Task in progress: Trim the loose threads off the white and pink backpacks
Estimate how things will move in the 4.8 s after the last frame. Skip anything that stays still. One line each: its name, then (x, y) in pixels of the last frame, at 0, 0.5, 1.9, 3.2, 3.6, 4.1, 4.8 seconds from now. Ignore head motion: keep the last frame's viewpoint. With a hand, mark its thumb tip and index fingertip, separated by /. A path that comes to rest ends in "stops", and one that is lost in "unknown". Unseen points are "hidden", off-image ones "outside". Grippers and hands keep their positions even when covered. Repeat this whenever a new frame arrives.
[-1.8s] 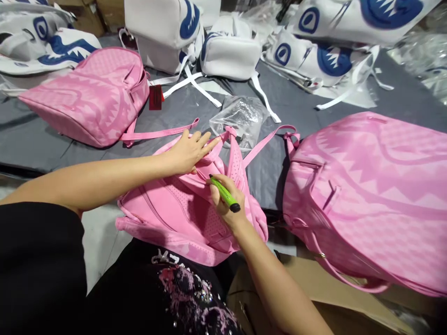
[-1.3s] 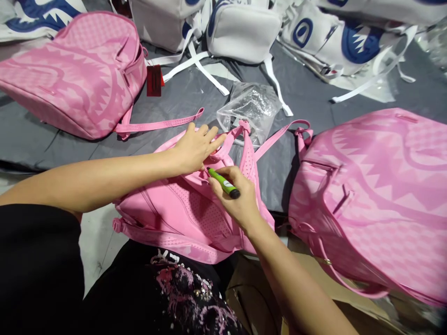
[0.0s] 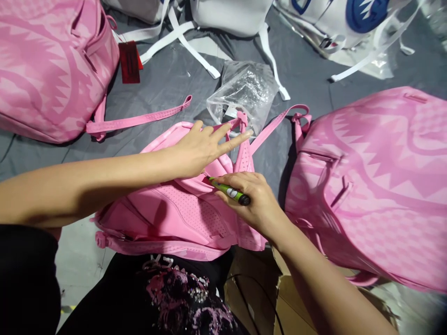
pink backpack: (180, 200) (180, 198) (196, 196) (183, 207) (180, 204) (180, 194) (181, 199)
green pen-shaped tool: (229, 192) (225, 190) (191, 178) (180, 179) (291, 134) (251, 126) (236, 150)
left hand: (207, 170)/(250, 133) (190, 169)/(229, 124) (166, 154)/(201, 120) (164, 153)/(196, 123) stops
right hand: (216, 191)/(212, 184) (207, 188)/(204, 179) (181, 179)/(173, 165) (176, 174)/(169, 164) (282, 125)/(271, 114) (234, 124)/(231, 123) (255, 116)/(246, 115)

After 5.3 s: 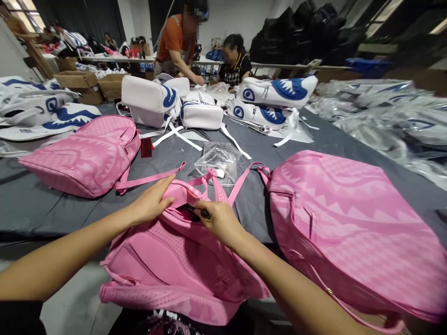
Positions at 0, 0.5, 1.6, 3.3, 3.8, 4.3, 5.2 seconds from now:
pink backpack: (180, 256) (183, 256) (203, 236) (76, 124) stops
pink backpack: (353, 237) (353, 237) (353, 237) (382, 236) (152, 268) (177, 212) (190, 224)
green pen-shaped tool: (205, 213) (183, 217) (231, 265) (402, 271) hidden hidden hidden
left hand: (170, 197)/(176, 174) (163, 215)/(165, 184) (171, 220)/(176, 199) (229, 230)/(227, 234) unknown
right hand: (200, 212)/(191, 211) (181, 216)/(180, 218) (221, 260)/(220, 265) (375, 259)/(379, 266) unknown

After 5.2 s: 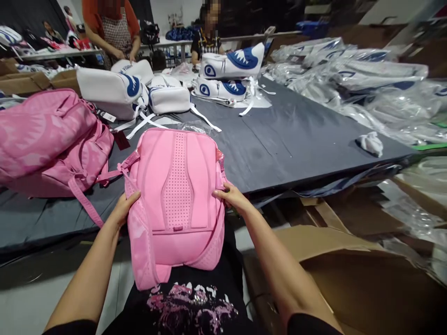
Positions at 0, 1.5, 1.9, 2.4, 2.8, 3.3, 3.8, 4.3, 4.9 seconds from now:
pink backpack: (177, 200) (163, 201) (165, 196) (159, 189) (157, 183) (154, 181) (156, 180) (154, 179) (153, 177)
green pen-shaped tool: hidden hidden (211, 196) (213, 188) (214, 187) (210, 188) stops
left hand: (139, 196)/(139, 192) (192, 178)/(183, 172) (185, 161)/(176, 155) (190, 188)/(186, 180) (191, 189)/(185, 184) stops
right hand: (213, 194)/(215, 190) (200, 195)/(207, 191) (204, 197)/(208, 186) (200, 178)/(201, 174) (199, 180)/(200, 182) (195, 179)/(194, 187) stops

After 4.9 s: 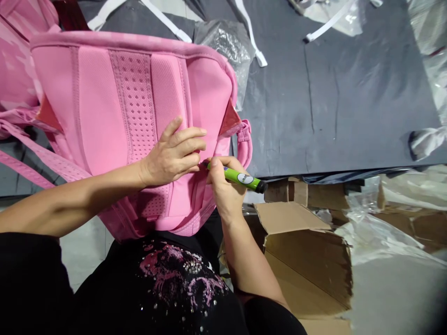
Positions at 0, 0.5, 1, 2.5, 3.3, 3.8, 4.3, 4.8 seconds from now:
pink backpack: (140, 135) (138, 129) (138, 131) (157, 258) (176, 214) (170, 195) (170, 191) (172, 189)
green pen-shaped tool: (236, 176) (238, 172) (237, 173) (198, 232) (189, 236) (189, 157) (189, 156) (214, 160)
left hand: (199, 167)/(195, 160) (198, 166)/(194, 162) (199, 165)/(194, 160) (155, 170)/(178, 134) (167, 164)/(197, 112) (173, 154)/(195, 99) (167, 149)/(194, 102) (180, 153)/(207, 106)
right hand: (214, 159)/(211, 167) (213, 156)/(215, 166) (212, 157)/(215, 167) (175, 207)/(171, 191) (172, 212)/(163, 206) (182, 158)/(196, 132) (186, 160)/(195, 132) (195, 154)/(204, 139)

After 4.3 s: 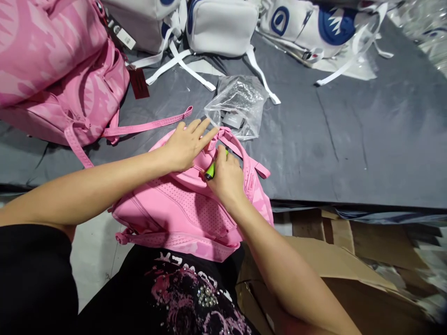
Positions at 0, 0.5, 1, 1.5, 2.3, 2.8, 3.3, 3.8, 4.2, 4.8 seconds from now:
pink backpack: (192, 197) (194, 195) (188, 194) (187, 192) (188, 192) (186, 193) (188, 192) (197, 201) (204, 204) (207, 202)
green pen-shaped tool: (211, 169) (233, 171) (225, 179) (215, 180) (213, 182) (211, 183) (208, 181) (204, 181) (195, 177) (198, 177)
left hand: (194, 161)/(219, 127) (204, 166)/(230, 130) (201, 162)/(227, 132) (202, 159)/(226, 134) (202, 157)/(225, 135) (201, 156)/(225, 135) (200, 158)/(225, 135) (177, 165)/(208, 123) (178, 163)/(207, 123) (164, 155)/(202, 121)
right hand: (208, 172)/(217, 150) (218, 165)/(226, 154) (209, 179)/(206, 172) (206, 179)/(198, 174) (200, 176)/(200, 170) (200, 177)/(198, 171) (199, 177)/(197, 170) (195, 177)/(192, 169) (187, 174)/(183, 167) (189, 174)/(185, 165)

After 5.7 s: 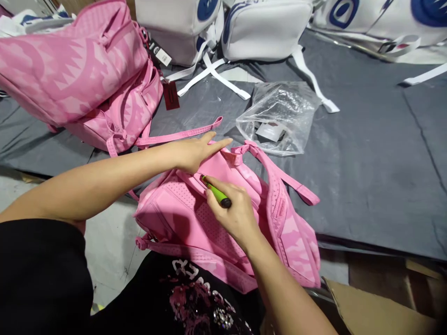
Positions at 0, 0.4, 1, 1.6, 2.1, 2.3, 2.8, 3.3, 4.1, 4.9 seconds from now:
pink backpack: (227, 219) (221, 216) (222, 217) (222, 217) (216, 215) (211, 214) (207, 216) (207, 215) (205, 229) (203, 219)
green pen-shaped tool: (217, 194) (214, 192) (217, 196) (217, 194) (218, 194) (218, 189) (267, 164) (299, 148) (263, 176) (204, 194)
small black card: hidden hidden hidden hidden hidden hidden hidden (264, 137) (229, 176) (199, 191)
left hand: (193, 172)/(232, 138) (192, 173)/(232, 139) (192, 170)/(231, 139) (190, 169)/(230, 139) (191, 168)/(228, 139) (191, 166)/(227, 140) (190, 164)/(228, 143) (190, 165)/(229, 143) (195, 172)/(229, 136) (180, 193)/(180, 162)
right hand: (206, 189)/(200, 177) (207, 191)/(198, 178) (208, 191)/(199, 177) (207, 190)/(200, 176) (206, 188)/(199, 176) (210, 187)/(203, 178) (267, 141)/(267, 135) (267, 142)/(266, 143) (242, 176)/(236, 173) (202, 194)/(204, 191)

